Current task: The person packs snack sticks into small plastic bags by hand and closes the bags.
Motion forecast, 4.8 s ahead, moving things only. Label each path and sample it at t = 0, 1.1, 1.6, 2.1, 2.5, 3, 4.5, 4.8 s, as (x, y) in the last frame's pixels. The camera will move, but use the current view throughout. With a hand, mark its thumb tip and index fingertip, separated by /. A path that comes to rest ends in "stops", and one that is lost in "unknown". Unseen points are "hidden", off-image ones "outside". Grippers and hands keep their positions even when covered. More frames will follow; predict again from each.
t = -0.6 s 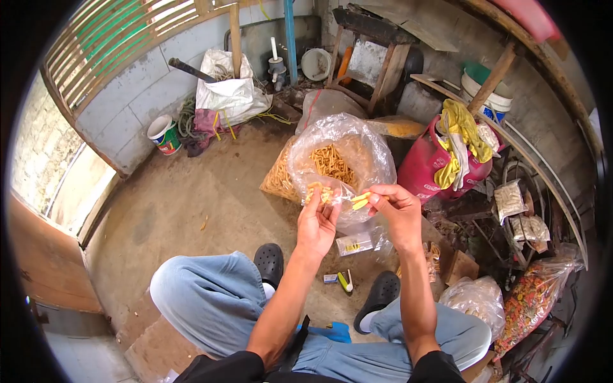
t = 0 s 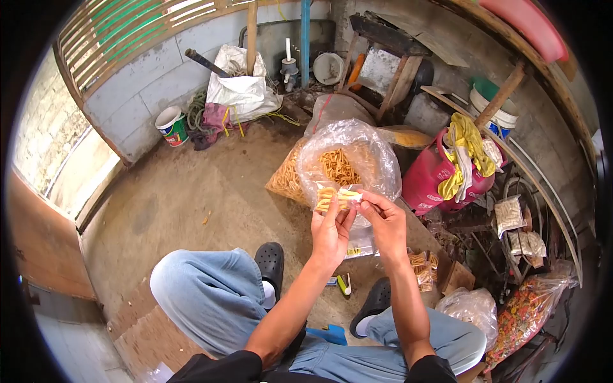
small clear plastic bag of snack sticks: (332, 199) (336, 199) (336, 197) (340, 198) (345, 201) (337, 195) (330, 196) (312, 201)
left hand: (332, 198)/(337, 194) (334, 199)/(336, 195) (337, 198)/(337, 195) (344, 201)/(342, 195) (347, 203)/(348, 196) (338, 201)/(343, 192) (311, 193)/(319, 194) (300, 195)/(308, 194)
right hand: (363, 203)/(361, 193) (366, 204)/(369, 195) (359, 209)/(362, 201) (359, 207)/(360, 198) (364, 202)/(365, 197) (352, 212)/(357, 195) (358, 198)/(356, 193) (364, 191)/(361, 189)

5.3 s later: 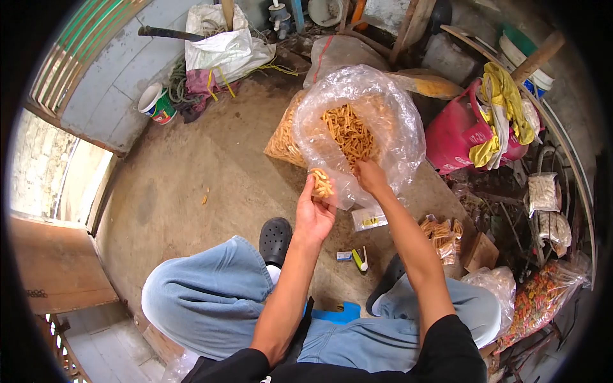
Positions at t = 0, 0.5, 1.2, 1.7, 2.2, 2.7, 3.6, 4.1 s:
small clear plastic bag of snack sticks: (324, 185) (318, 187) (336, 176) (343, 189) (340, 190) (346, 192) (333, 194) (326, 178)
pinch of yellow snack sticks: hidden hidden (391, 192) (364, 184) hidden hidden hidden hidden
left hand: (309, 176)/(319, 175) (303, 179)/(314, 175) (316, 174)/(323, 166) (331, 189)/(332, 177) (331, 192)/(328, 179) (340, 195)/(327, 175) (336, 192)/(336, 177) (310, 178)/(315, 172)
right hand: (359, 173)/(357, 170) (356, 168)/(356, 165) (408, 205)/(407, 201) (380, 191)/(385, 186) (362, 200)/(363, 189) (373, 197)/(372, 188) (359, 213)/(349, 191) (352, 211)/(350, 198)

